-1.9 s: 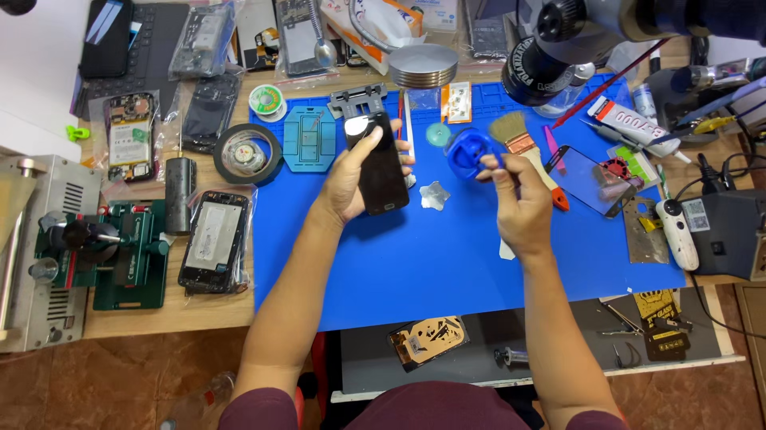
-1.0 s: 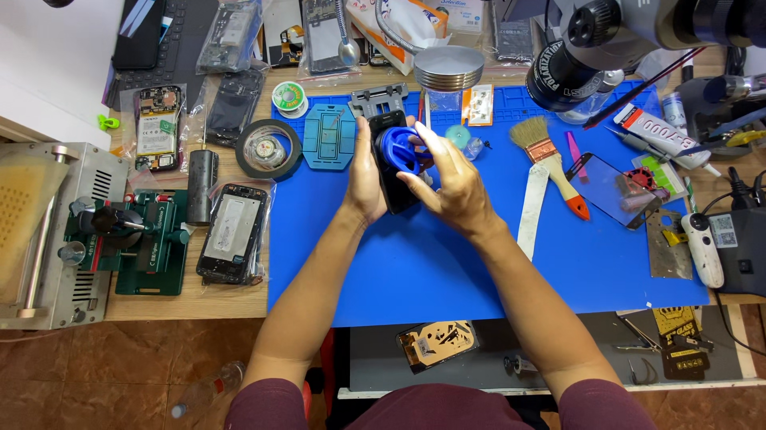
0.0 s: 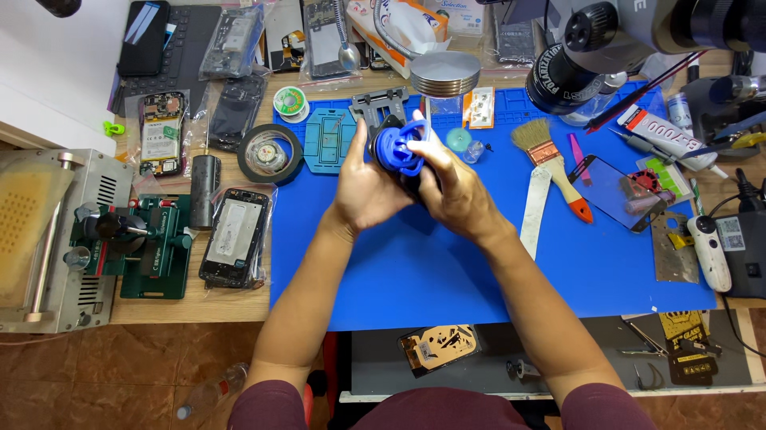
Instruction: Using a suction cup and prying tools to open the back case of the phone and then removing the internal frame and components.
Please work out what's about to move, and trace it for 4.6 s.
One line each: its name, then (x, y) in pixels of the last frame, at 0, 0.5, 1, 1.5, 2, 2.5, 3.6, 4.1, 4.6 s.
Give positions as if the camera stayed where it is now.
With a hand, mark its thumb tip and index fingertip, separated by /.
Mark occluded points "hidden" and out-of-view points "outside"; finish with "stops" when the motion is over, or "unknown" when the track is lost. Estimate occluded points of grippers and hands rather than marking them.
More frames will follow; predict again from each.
black smartphone: (399, 161) (399, 146) (376, 141) (382, 141) (400, 141) (403, 145) (407, 147) (397, 143) (401, 136)
blue suction cup: (400, 148) (402, 138) (388, 145) (397, 157) (420, 162) (426, 165) (430, 162) (411, 141) (411, 134)
left hand: (364, 125)/(428, 137) (360, 124)/(427, 128) (347, 137)/(371, 114) (377, 134)/(403, 123) (407, 157)/(419, 137) (419, 163)/(409, 129) (421, 174)/(413, 131) (395, 154)/(419, 147) (391, 147)/(418, 137)
right hand: (418, 173)/(409, 153) (420, 154)/(415, 140) (398, 159)/(399, 115) (414, 142)/(393, 124) (439, 126)/(438, 150) (449, 129)/(442, 155) (446, 123)/(445, 150) (402, 92)/(412, 104) (397, 90)/(401, 92)

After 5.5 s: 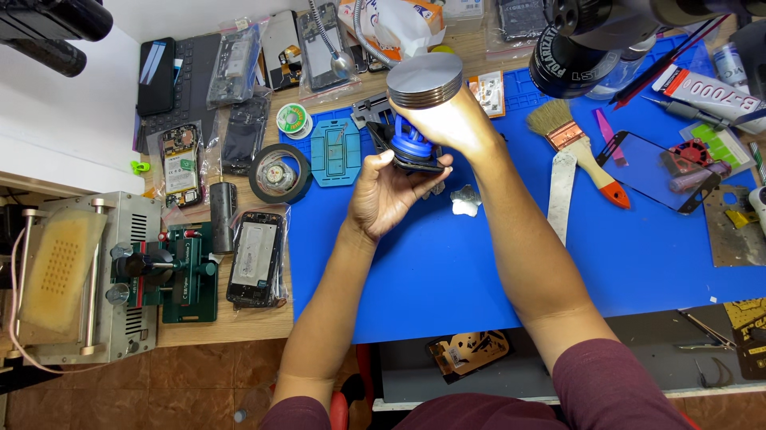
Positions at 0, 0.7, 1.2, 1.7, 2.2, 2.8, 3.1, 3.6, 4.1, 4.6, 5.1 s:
black smartphone: (403, 143) (391, 138) (394, 147) (398, 153) (400, 153) (391, 142) (389, 137) (391, 138) (384, 136) (388, 138) (389, 139)
blue suction cup: (412, 141) (407, 146) (402, 139) (406, 142) (405, 149) (403, 135) (401, 130) (400, 129) (395, 133) (401, 132) (402, 132)
left hand: (392, 159)/(425, 145) (391, 165)/(414, 137) (381, 167)/(420, 150) (379, 163)/(423, 152) (383, 165)/(426, 153) (393, 170)/(418, 141) (406, 172)/(399, 123) (409, 171)/(394, 122) (396, 162)/(387, 121) (405, 165)/(389, 121) (409, 168)/(393, 123)
right hand: (392, 101)/(402, 106) (382, 103)/(406, 117) (376, 118)/(389, 113) (391, 100)/(396, 97) (387, 96)/(401, 101) (389, 80)/(397, 87) (406, 87)/(410, 97) (399, 89)/(404, 72) (387, 84)/(398, 80) (406, 87)/(401, 88) (407, 87)/(405, 88)

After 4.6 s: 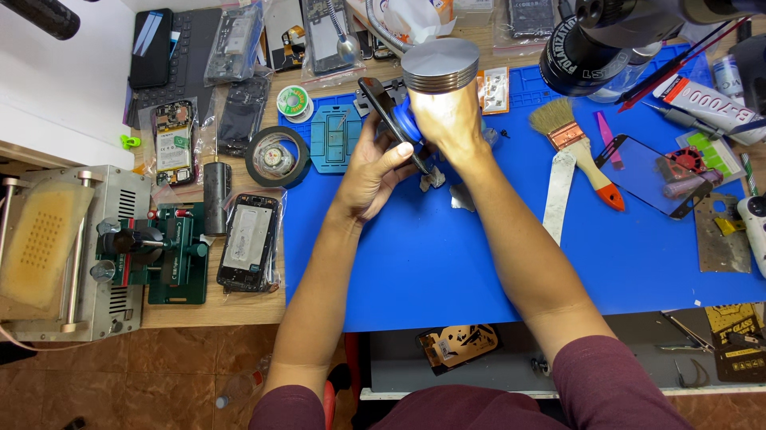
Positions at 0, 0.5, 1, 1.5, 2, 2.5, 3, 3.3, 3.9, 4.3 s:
black smartphone: (394, 125) (395, 127) (392, 129) (394, 125) (395, 125) (399, 131) (398, 138) (401, 141) (410, 151) (416, 155)
blue suction cup: (407, 121) (408, 121) (406, 123) (408, 122) (409, 122) (410, 126) (406, 134) (407, 137) (413, 144) (416, 149)
left hand: (410, 154)/(395, 109) (414, 158)/(399, 111) (424, 170)/(404, 110) (422, 174)/(408, 109) (425, 175)/(409, 114) (428, 176)/(412, 115) (424, 182)/(422, 132) (421, 184)/(426, 137) (421, 185)/(435, 156) (417, 182)/(424, 173)
right hand: (415, 75)/(410, 76) (416, 75)/(413, 77) (407, 75)/(410, 84) (409, 76)/(411, 74) (406, 78)/(415, 61) (407, 77)/(410, 78) (399, 83)/(407, 94) (402, 84)/(414, 93) (404, 95)/(419, 99) (403, 105)/(425, 119)

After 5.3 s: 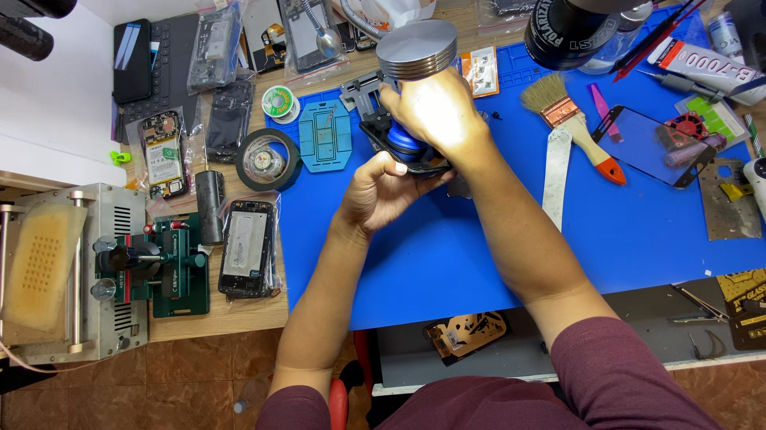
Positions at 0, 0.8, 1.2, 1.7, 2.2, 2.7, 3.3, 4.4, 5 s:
black smartphone: (403, 146) (378, 131) (365, 125) (362, 125) (368, 128) (371, 129) (368, 131) (394, 214) (411, 219)
blue suction cup: (405, 141) (439, 180) (461, 205) stops
long thin metal pry strip: (555, 180) (555, 180) (555, 180) (555, 180) (555, 180) (552, 187) (535, 195) (513, 173) (507, 170)
black and gold screen protector package: (746, 311) (746, 311) (746, 311) (746, 311) (746, 311) (746, 311) (746, 311) (746, 311) (711, 297)
left hand: (402, 177)/(431, 147) (388, 173)/(411, 137) (376, 167)/(385, 117) (375, 166)/(382, 117) (378, 163)/(394, 126) (380, 162)/(395, 125) (380, 139)/(399, 131) (402, 217)/(379, 200) (411, 219)/(393, 207)
right hand: (385, 90)/(404, 94) (435, 110)/(456, 117) (501, 157)/(505, 157) (576, 150)/(580, 146) (577, 227)/(572, 216) (558, 238)/(569, 216) (592, 225)/(581, 218) (576, 214)/(595, 186) (683, 308)/(712, 304)

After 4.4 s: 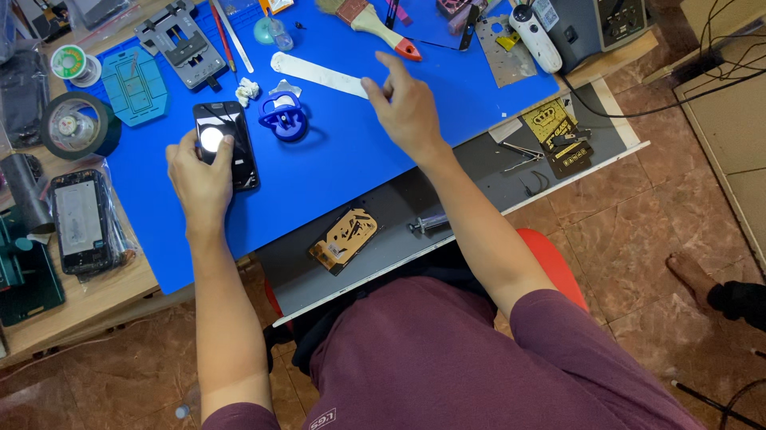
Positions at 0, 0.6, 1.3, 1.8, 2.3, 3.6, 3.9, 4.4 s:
black smartphone: (226, 146) (243, 145) (261, 150) (261, 150) (261, 150) (240, 139) (195, 142) (160, 83)
blue suction cup: (284, 117) (284, 117) (284, 117) (284, 117) (284, 117) (328, 60) (339, 46) (344, 48)
short rounded metal pry blade: hidden hidden (543, 136) (530, 148) (470, 141) (356, 41) (377, 27) (332, 147)
black and gold screen protector package: (559, 137) (514, 139) (504, 162) stops
left hand: (228, 143)/(203, 134) (239, 143)/(216, 135) (461, 170)/(484, 152) (520, 166)/(540, 135) (482, 155)/(477, 164) (268, 156)/(210, 144) (217, 139)/(175, 132) (103, 83)/(146, 51)
right hand: (366, 87)/(377, 59) (504, 159)/(524, 149) (542, 150)/(561, 131) (561, 163)/(557, 158) (526, 137)/(524, 111) (326, 47)/(327, 39) (338, 39)/(334, 17) (320, 45)/(331, 27)

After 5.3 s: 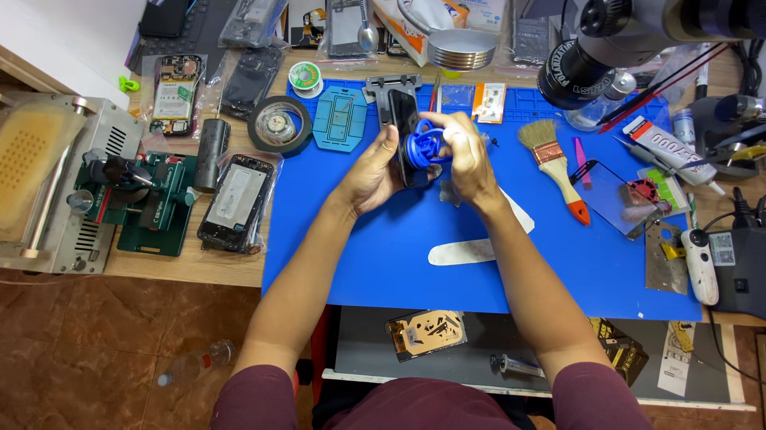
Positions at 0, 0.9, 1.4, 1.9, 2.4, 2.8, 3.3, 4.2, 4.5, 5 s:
black smartphone: (406, 136) (433, 149) (436, 149) (434, 152) (434, 154) (434, 156) (434, 158) (440, 158) (409, 134) (393, 126)
blue suction cup: (423, 148) (454, 156) (456, 157) (451, 160) (450, 162) (447, 162) (447, 163) (464, 149) (523, 196) (539, 188)
left hand: (397, 135)/(409, 118) (448, 191)/(425, 109) (452, 192)/(444, 119) (439, 200)/(440, 126) (444, 199)/(440, 128) (444, 195)/(434, 130) (443, 202)/(444, 135) (451, 200)/(451, 140) (417, 174)/(411, 119) (399, 158)/(396, 109)
right hand: (447, 138)/(424, 117) (479, 122)/(462, 141) (486, 120)/(464, 140) (474, 125)/(461, 144) (472, 122)/(463, 147) (467, 122)/(462, 147) (467, 119)/(470, 152) (477, 115)/(468, 127) (504, 176)/(518, 177) (451, 267)/(447, 243)

